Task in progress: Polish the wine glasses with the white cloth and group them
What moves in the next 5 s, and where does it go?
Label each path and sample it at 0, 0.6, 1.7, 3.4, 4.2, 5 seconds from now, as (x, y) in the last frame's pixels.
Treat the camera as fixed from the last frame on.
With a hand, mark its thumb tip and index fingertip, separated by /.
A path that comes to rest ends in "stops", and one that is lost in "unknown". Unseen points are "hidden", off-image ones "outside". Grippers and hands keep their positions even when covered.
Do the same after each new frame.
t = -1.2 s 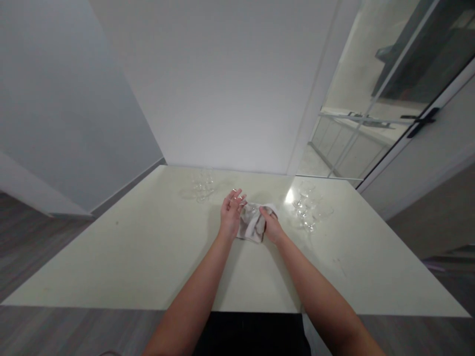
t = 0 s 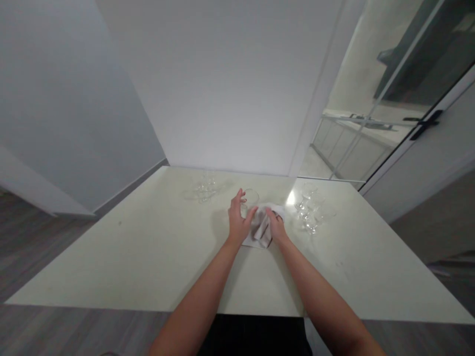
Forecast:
white cloth: (261, 228) (269, 211) (273, 235) hidden (267, 244) (267, 243)
clear wine glass: (251, 207) (251, 212) (251, 224) (257, 219) (252, 221) (253, 221)
left hand: (257, 209)/(243, 190) (260, 215)/(253, 200) (267, 231)/(272, 214) (270, 222)/(261, 213) (267, 221)/(257, 221) (266, 221)/(257, 221)
right hand: (267, 209)/(262, 210) (281, 209)/(270, 202) (264, 223)/(260, 221) unknown

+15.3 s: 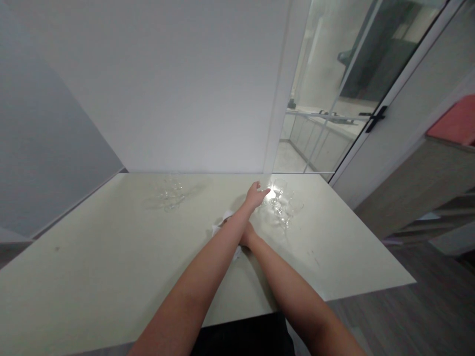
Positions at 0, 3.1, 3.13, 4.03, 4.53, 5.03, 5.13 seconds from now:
clear wine glass: (165, 196) (164, 197) (164, 197) (231, 214) (235, 220) stops
left hand: (271, 189)/(260, 182) (175, 198)/(160, 194) (175, 198)/(159, 194) (235, 221)/(233, 211) (233, 224)/(238, 212) (232, 223)/(232, 215) (232, 222)/(232, 216)

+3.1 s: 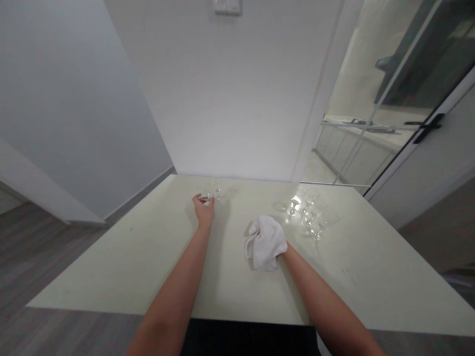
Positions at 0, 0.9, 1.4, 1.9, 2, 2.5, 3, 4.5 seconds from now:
white cloth: (266, 242) (272, 234) (266, 233) (265, 237) (266, 237) (267, 238) (269, 239) hidden
clear wine glass: (204, 197) (261, 219) (264, 224) (263, 223) (263, 222) (263, 223) (263, 226) (263, 228)
left hand: (212, 199)/(201, 194) (266, 225)/(263, 216) (263, 228)/(268, 217) (262, 227)/(262, 219) (262, 226)/(262, 221) (264, 227)/(262, 224) (265, 222)/(261, 228) (263, 222)/(262, 228)
right hand: (260, 232)/(258, 230) (269, 214)/(266, 214) (269, 217)/(269, 215) (269, 217)/(270, 214) (270, 216)/(269, 214) (269, 215)/(270, 213) (278, 212)/(270, 216) unknown

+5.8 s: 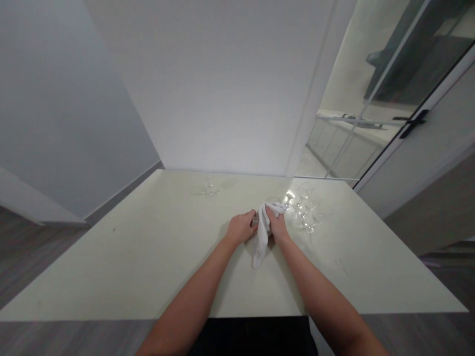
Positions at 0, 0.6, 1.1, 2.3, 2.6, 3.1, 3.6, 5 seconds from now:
clear wine glass: (259, 221) (259, 221) (260, 222) (259, 220) (257, 219) (253, 217) stops
left hand: (258, 226)/(256, 220) (259, 223)/(258, 223) (262, 219)/(260, 226) (262, 220)/(260, 226) (264, 224)/(267, 223) (257, 213)/(254, 211) (254, 212)/(249, 200) (251, 210)/(255, 204)
right hand: (267, 208)/(266, 207) (264, 210)/(263, 209) (266, 210)/(266, 209) (264, 212)/(263, 210) (263, 211)/(265, 208) (266, 210)/(262, 209) (258, 214)/(254, 210) (251, 227)/(250, 229)

